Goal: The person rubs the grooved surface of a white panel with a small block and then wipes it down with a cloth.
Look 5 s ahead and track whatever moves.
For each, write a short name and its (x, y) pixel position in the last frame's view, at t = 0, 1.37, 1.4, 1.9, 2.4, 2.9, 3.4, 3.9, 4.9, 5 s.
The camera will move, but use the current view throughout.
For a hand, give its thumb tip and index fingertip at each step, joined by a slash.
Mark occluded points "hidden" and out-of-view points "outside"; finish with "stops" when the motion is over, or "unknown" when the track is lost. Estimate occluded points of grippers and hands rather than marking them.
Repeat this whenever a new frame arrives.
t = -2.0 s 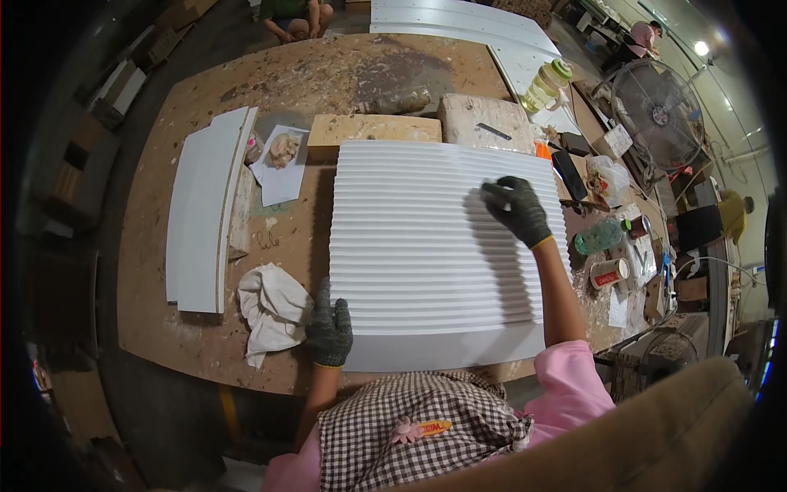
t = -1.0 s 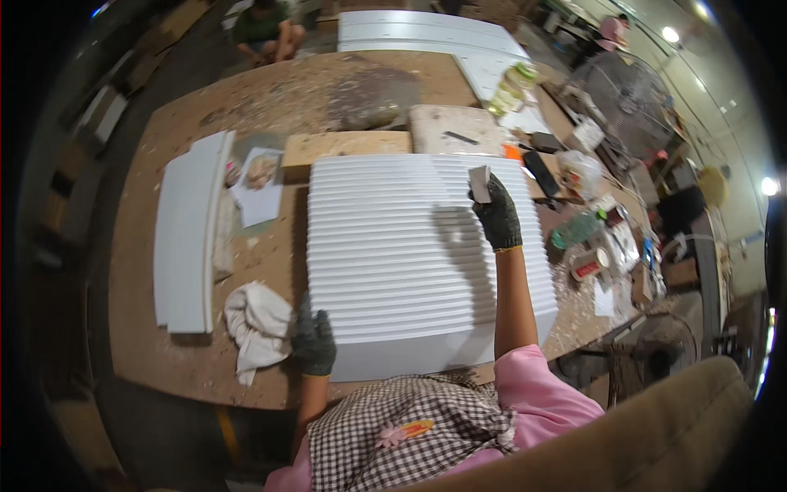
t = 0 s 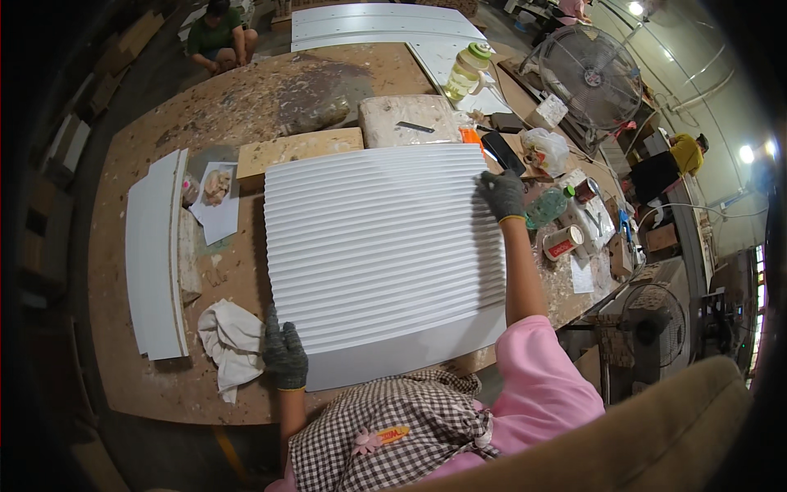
small white sanding block: (482, 180) (469, 196) (477, 192) (435, 212) (438, 206) (494, 202) (370, 220) (424, 195) (304, 227) (354, 218)
right hand: (479, 184)/(482, 178) (471, 201)/(474, 191) (478, 198)/(481, 188) (442, 221)/(443, 214) (437, 212)/(442, 210) (485, 207)/(491, 205) (375, 229)/(378, 226) (434, 200)/(436, 191) (314, 235)/(310, 232) (351, 227)/(349, 226)

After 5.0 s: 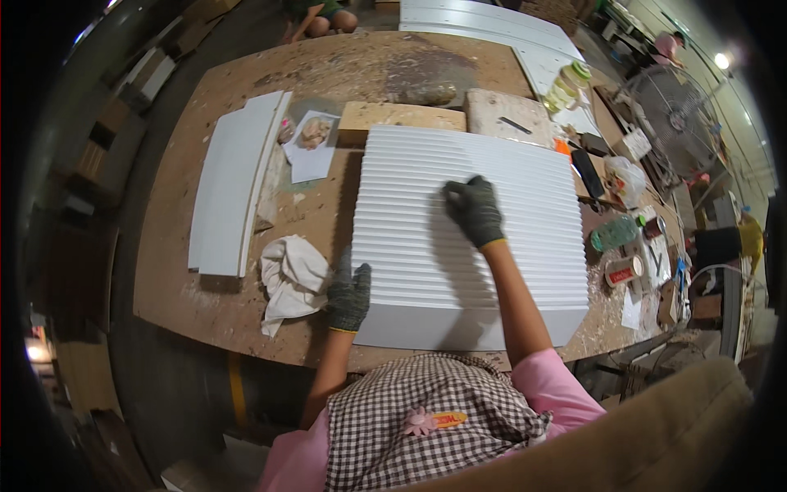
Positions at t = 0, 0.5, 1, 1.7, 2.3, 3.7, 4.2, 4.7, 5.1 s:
small white sanding block: (449, 189) (335, 187) (466, 163) (418, 147) (402, 151) (451, 177) (444, 163) (409, 152) (517, 196)
right hand: (444, 197)/(442, 196) (342, 203)/(339, 198) (472, 175)/(466, 169) (424, 160)/(417, 157) (408, 160)/(403, 158) (451, 185)/(453, 180) (448, 175)/(440, 169) (409, 159)/(402, 154) (511, 202)/(517, 192)

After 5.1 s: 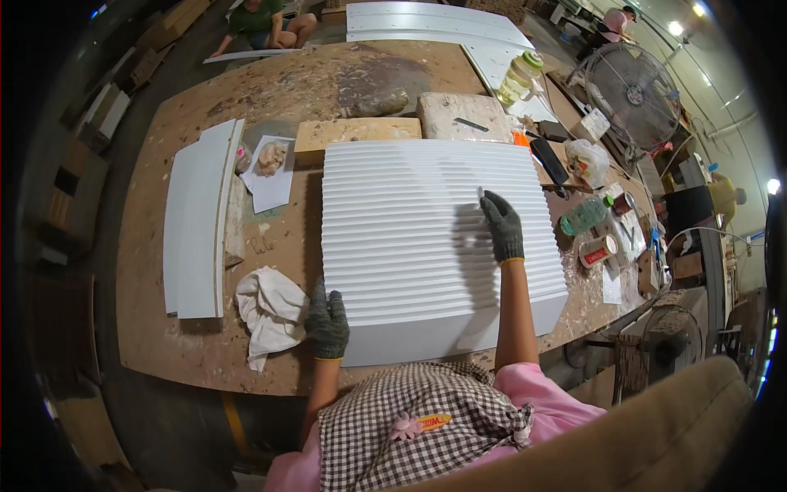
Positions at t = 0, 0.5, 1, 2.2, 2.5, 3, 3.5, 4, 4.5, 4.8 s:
small white sanding block: (481, 197) (461, 177) (519, 183) (522, 214) (471, 204) (497, 204) (349, 201) (488, 204) (317, 212) (507, 218)
right hand: (475, 204)/(480, 193) (461, 187)/(459, 181) (515, 183)/(517, 185) (514, 215)/(517, 213) (469, 207)/(474, 208) (491, 206)/(493, 208) (357, 216)/(355, 210) (487, 207)/(489, 201) (324, 227)/(327, 227) (499, 223)/(500, 218)

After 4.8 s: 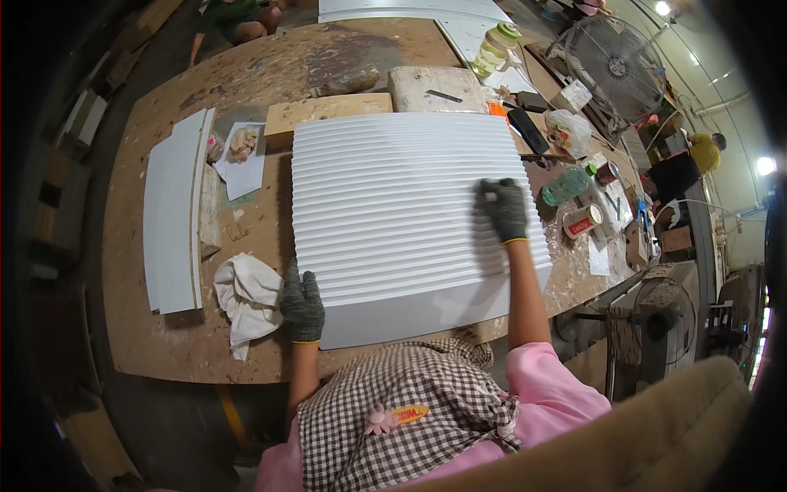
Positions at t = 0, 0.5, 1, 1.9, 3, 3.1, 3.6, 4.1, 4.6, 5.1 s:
small white sanding block: (483, 188) (482, 186) (500, 177) (513, 205) (276, 221) (287, 225) (371, 217) (429, 204) hidden hidden
left hand: (308, 275)/(295, 260) (304, 275)/(293, 260) (301, 278)/(290, 262) (304, 276)/(293, 262) (321, 277)/(298, 266) (321, 276)/(298, 261) (324, 273)/(301, 255) (323, 273)/(301, 254) (351, 306)/(304, 279) (336, 303)/(301, 284)
right hand: (475, 194)/(476, 189) (481, 193)/(483, 186) (495, 180)/(498, 172) (516, 206)/(521, 200) (290, 240)/(285, 233) (302, 240)/(299, 236) (377, 226)/(375, 222) (428, 213)/(426, 208) (357, 252)/(358, 249) (450, 249)/(451, 245)

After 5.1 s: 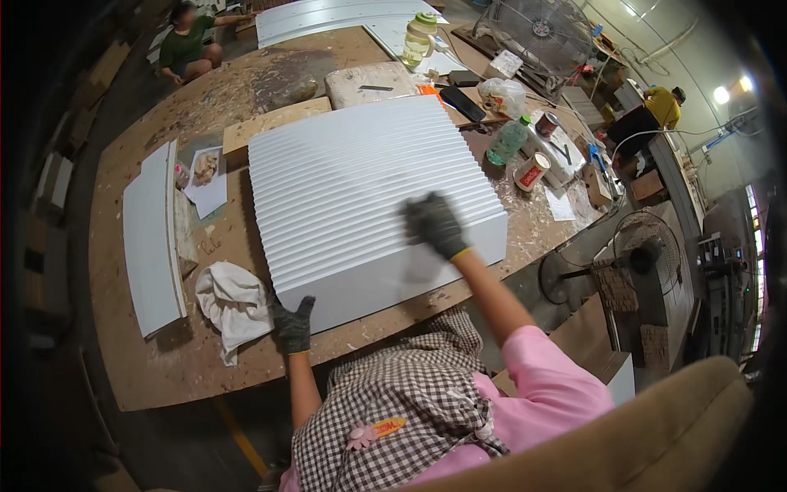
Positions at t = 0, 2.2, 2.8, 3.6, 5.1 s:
small white sanding block: hidden (494, 208) (556, 214) hidden (397, 216)
left hand: (311, 296)/(277, 284) (499, 219)/(489, 193) (539, 219)/(543, 203) (531, 208)/(533, 200) (339, 269)/(328, 246)
right hand: (406, 221)/(407, 217) (513, 216)/(491, 195) (557, 218)/(562, 211) (550, 216)/(552, 210) (398, 232)/(397, 215)

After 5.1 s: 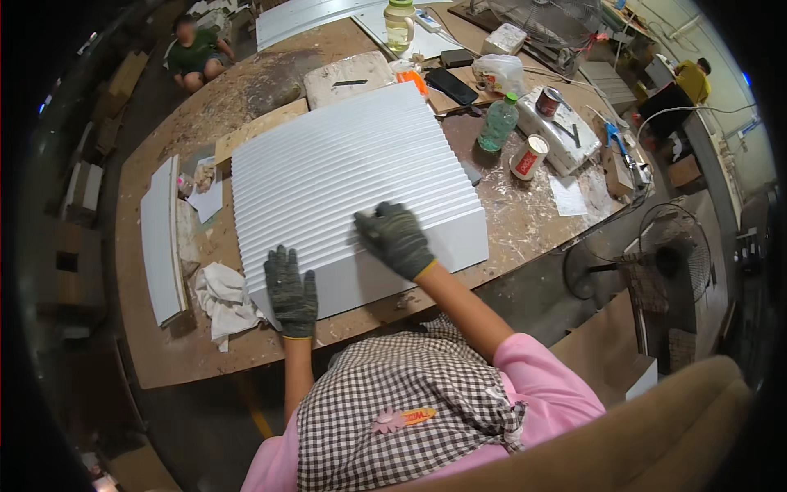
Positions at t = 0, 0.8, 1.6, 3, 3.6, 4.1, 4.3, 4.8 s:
small white sanding block: (362, 218) (491, 171) (411, 209) (229, 281) (389, 178) (281, 214) (418, 159) (277, 193)
left hand: (306, 271)/(292, 249) (298, 270)/(290, 253) (300, 269)/(290, 248) (300, 300)/(267, 279) (303, 299)/(268, 282) (302, 306)/(267, 288) (299, 304)/(269, 289) (296, 308)/(269, 292)
right hand: (363, 234)/(361, 216) (482, 173)/(485, 168) (405, 222)/(409, 204) (242, 290)/(236, 281) (383, 189)/(383, 175) (288, 220)/(288, 218) (410, 164)/(414, 154) (288, 195)/(288, 191)

